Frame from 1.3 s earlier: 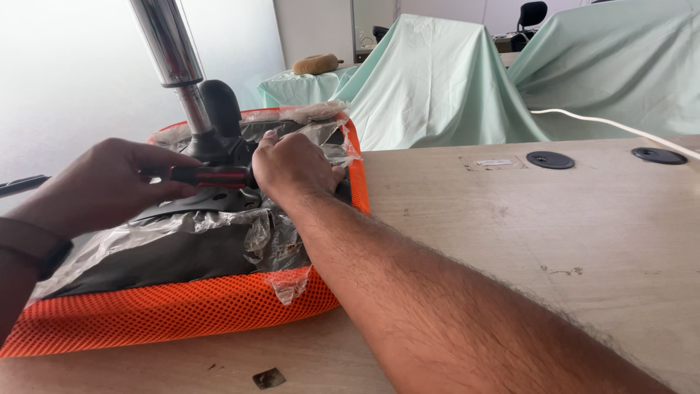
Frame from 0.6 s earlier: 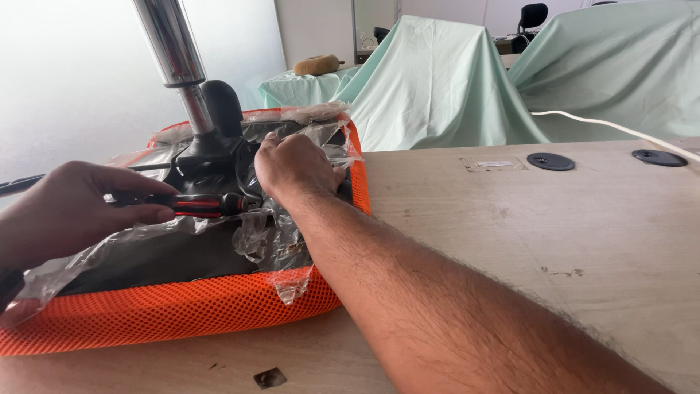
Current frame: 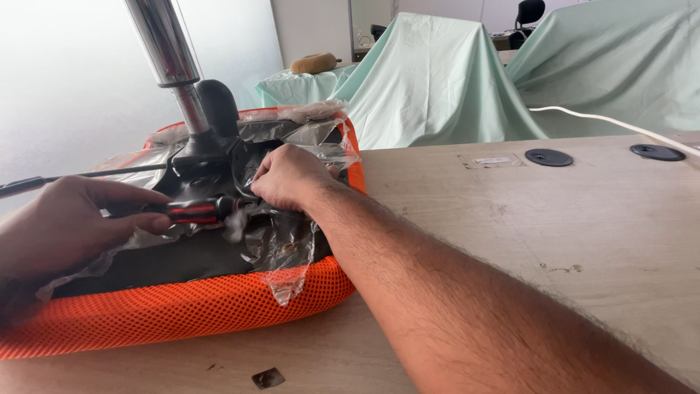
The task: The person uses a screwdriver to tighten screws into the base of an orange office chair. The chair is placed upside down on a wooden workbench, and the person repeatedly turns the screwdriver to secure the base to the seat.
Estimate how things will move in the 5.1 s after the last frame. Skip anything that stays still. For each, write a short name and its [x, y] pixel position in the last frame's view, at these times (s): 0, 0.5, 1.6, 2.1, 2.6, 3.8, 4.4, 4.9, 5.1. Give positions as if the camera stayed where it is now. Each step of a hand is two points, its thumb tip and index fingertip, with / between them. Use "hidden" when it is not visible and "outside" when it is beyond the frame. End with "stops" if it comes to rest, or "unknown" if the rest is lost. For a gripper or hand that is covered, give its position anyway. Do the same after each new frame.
red and black screwdriver: [166, 211] [172, 200] [217, 126] [299, 139] [292, 150] [298, 153] [300, 149] [305, 146] [306, 144]
left hand: [161, 223]/[162, 212] [158, 199]/[137, 203] [225, 129]/[231, 122] [172, 144]/[172, 147] [181, 180]/[174, 176] [178, 178]/[168, 178] [171, 175]/[162, 174] stops
right hand: [258, 192]/[259, 189] [214, 193]/[238, 182] [202, 181]/[246, 171] [266, 135]/[279, 153] [286, 134]/[281, 149] [293, 138]/[285, 156] [290, 138]/[285, 154] [303, 132]/[306, 131] [300, 129]/[304, 126]

